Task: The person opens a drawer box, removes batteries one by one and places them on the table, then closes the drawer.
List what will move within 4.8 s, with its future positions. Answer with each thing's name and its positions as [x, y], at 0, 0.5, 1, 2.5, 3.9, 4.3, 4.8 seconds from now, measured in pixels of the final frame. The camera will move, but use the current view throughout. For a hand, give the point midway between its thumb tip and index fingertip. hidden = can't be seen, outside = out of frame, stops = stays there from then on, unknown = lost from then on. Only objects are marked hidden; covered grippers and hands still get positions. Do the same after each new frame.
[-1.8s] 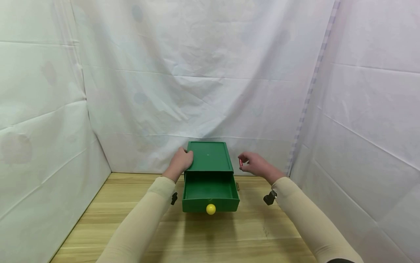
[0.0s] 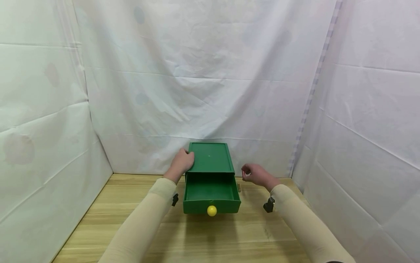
red battery: [243, 175] [244, 177] [243, 180] [242, 185] stops
right hand: [242, 176] [242, 179] [242, 183] [242, 189] stops

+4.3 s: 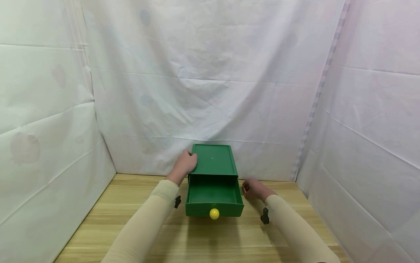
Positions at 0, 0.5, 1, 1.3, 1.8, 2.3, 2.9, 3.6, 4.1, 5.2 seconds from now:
green drawer with yellow knob: [215, 203] [215, 203] [215, 203] [215, 203] [215, 203] [215, 203] [215, 203] [214, 202] [214, 203] [214, 193]
right hand: [245, 194] [245, 194] [243, 186] [241, 180] [247, 181] [231, 205] [215, 217] [210, 219] [211, 218] [210, 205]

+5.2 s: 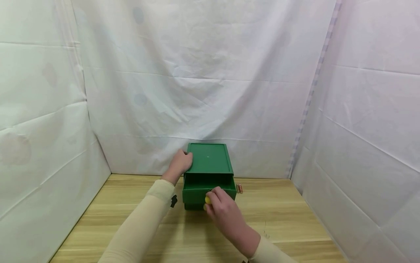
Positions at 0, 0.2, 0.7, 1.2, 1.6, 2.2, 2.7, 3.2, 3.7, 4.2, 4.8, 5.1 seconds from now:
green drawer with yellow knob: [209, 191] [209, 189] [209, 184] [208, 182] stops
right hand: [205, 203] [205, 200] [205, 192] [204, 188] [204, 187] [205, 185] [205, 185] [210, 194] [206, 204] [205, 199] stops

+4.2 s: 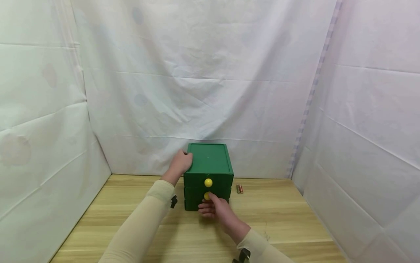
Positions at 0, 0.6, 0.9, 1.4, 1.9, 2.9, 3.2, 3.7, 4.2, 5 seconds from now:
green drawer with yellow knob: [207, 194] [208, 194] [208, 194] [207, 196] [208, 198] [208, 202] [208, 203] [209, 207] [208, 209] [209, 211]
right hand: [205, 199] [204, 199] [205, 199] [204, 202] [204, 206] [204, 214] [205, 217] [205, 222] [205, 225] [205, 229]

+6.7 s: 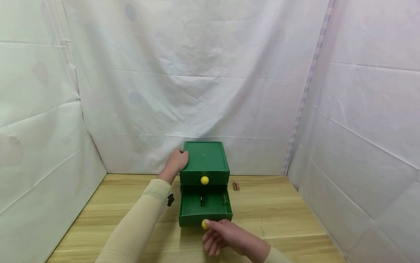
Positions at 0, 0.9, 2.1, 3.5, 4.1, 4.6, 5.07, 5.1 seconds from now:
right hand: [205, 234] [209, 197] [198, 200] [202, 206] stops

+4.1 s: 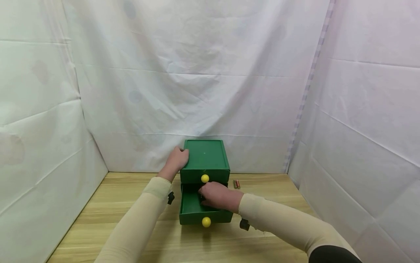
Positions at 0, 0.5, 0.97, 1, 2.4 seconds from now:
black battery: [203, 198] [203, 198] [203, 199] [204, 199] [212, 191]
right hand: [202, 204] [202, 205] [201, 204] [201, 204] [209, 194]

